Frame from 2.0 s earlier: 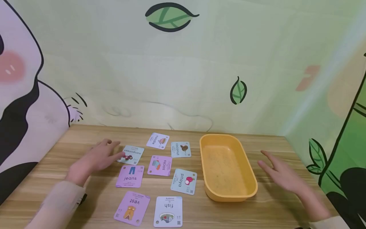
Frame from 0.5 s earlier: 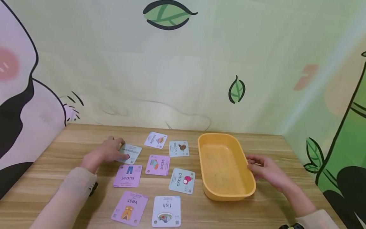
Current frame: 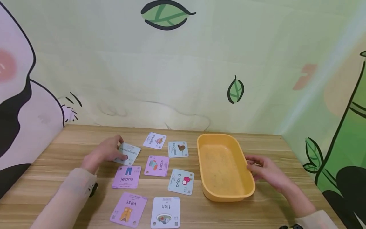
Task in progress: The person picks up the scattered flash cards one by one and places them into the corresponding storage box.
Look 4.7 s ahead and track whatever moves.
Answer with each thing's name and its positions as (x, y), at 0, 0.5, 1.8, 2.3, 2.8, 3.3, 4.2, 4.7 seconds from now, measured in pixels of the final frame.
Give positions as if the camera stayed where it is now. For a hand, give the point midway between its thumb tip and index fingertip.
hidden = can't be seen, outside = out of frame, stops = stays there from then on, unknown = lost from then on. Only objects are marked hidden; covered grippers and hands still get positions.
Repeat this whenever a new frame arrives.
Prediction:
light blue mangosteen flash card: (127, 154) (127, 153) (145, 147) (160, 152) (171, 153) (179, 152) (197, 159) (204, 160)
left hand: (128, 148) (126, 145) (139, 139) (153, 143) (162, 145) (169, 145) (185, 151) (192, 151)

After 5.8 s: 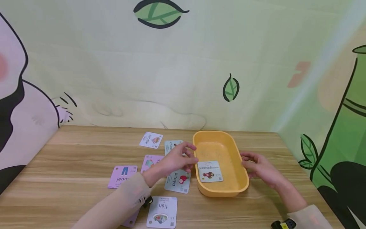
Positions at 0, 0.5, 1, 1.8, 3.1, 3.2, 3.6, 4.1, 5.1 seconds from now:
left hand: (194, 152) (190, 149) (176, 144) (157, 135) (152, 136) (152, 136) (151, 138) (149, 138) (145, 138)

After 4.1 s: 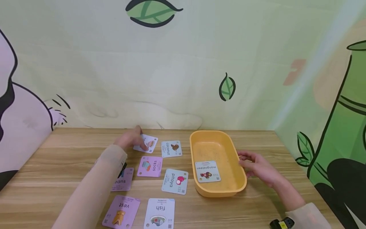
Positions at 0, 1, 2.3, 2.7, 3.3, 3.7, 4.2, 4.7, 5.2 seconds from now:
pale lavender noodle flash card: (146, 143) (144, 145) (146, 144) (146, 142) (154, 139) (163, 140) (174, 144) (184, 148) (190, 149)
left hand: (146, 139) (141, 139) (141, 136) (142, 135) (146, 132) (154, 135) (164, 137) (174, 141) (180, 142)

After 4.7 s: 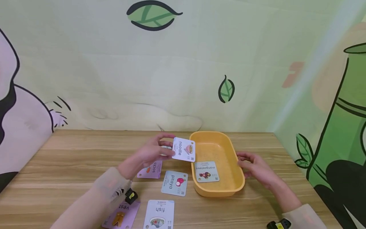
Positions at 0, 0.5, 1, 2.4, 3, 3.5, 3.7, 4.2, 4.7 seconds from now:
pale lavender noodle flash card: (184, 149) (190, 151) (196, 153) (198, 158) (199, 158) (204, 162) stops
left hand: (174, 142) (180, 143) (186, 146) (191, 150) (191, 152) (191, 148) (188, 146) (177, 145) (170, 143)

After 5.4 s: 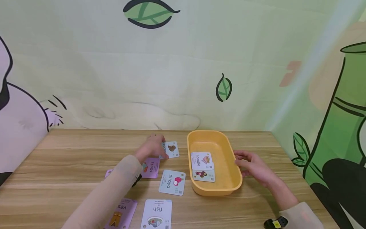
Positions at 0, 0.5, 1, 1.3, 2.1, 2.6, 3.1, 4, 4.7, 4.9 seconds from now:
light blue coconut flash card: (169, 150) (168, 149) (170, 148) (170, 148) (169, 145) (170, 144) (171, 139) (184, 144) (191, 147) (193, 147)
left hand: (166, 146) (165, 144) (163, 142) (163, 141) (161, 138) (161, 137) (162, 133) (175, 136) (183, 138) (184, 139)

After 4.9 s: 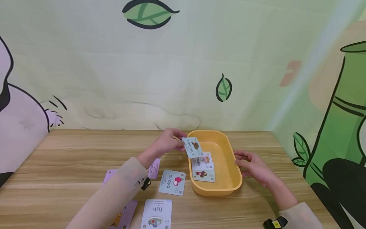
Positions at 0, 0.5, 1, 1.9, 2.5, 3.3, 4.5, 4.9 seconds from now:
light blue coconut flash card: (193, 148) (203, 156) stops
purple socks flash card: (153, 169) (153, 169) (153, 169) (153, 169) (153, 169) (146, 168) (145, 165) (146, 164)
left hand: (184, 139) (184, 139) (180, 138) (167, 148) (158, 156) (151, 164) (149, 159) (146, 155)

